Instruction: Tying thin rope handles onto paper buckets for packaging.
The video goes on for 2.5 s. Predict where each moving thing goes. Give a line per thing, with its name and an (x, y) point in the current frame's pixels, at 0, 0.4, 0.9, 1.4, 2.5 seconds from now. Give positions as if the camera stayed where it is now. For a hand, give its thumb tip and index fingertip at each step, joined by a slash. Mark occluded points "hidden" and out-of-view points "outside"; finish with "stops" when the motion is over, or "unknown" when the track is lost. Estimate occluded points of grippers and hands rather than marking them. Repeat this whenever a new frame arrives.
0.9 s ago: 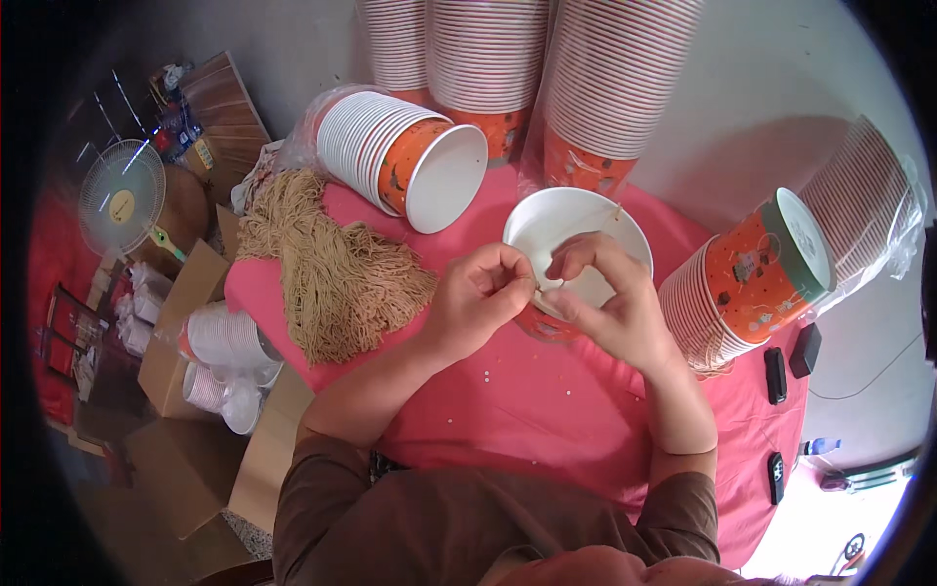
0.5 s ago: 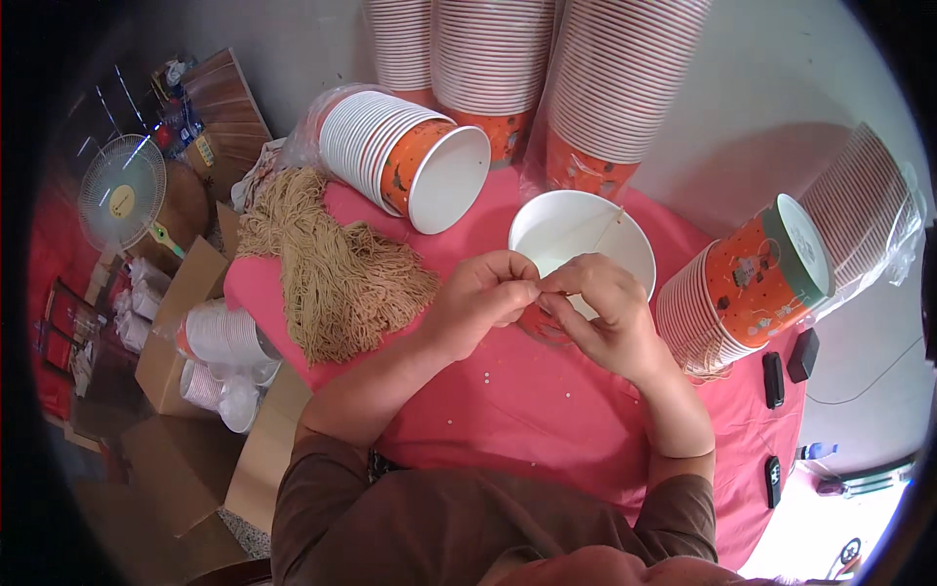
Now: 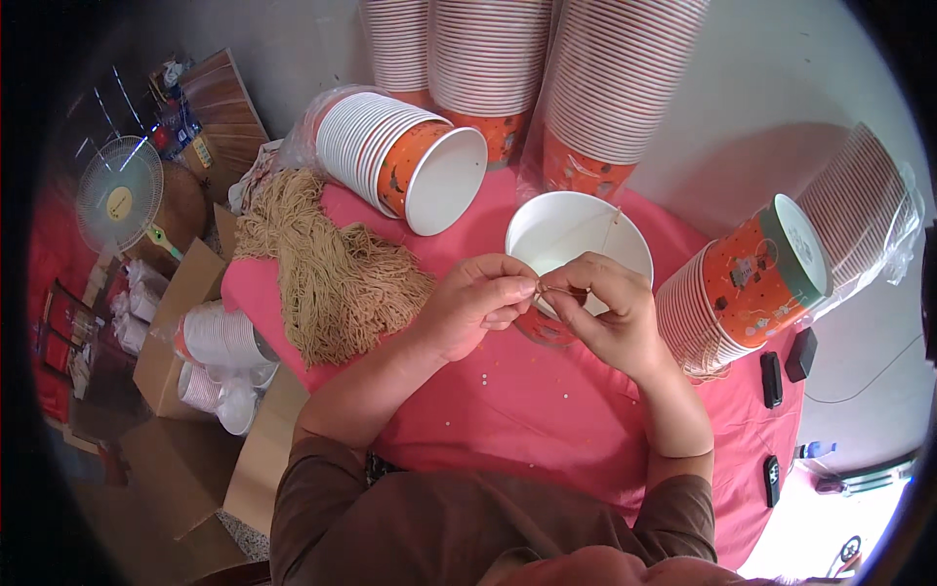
thin tan rope: (543, 289) (546, 283) (551, 281) (550, 292) (588, 270)
left hand: (522, 283)/(533, 288) (526, 283)/(536, 283) (521, 287)/(523, 287) (538, 301)/(539, 286) (519, 308)/(515, 301)
right hand: (553, 301)/(549, 286) (559, 291)/(563, 285) (576, 280)/(584, 274) (562, 304)/(571, 292) (656, 245)/(663, 238)

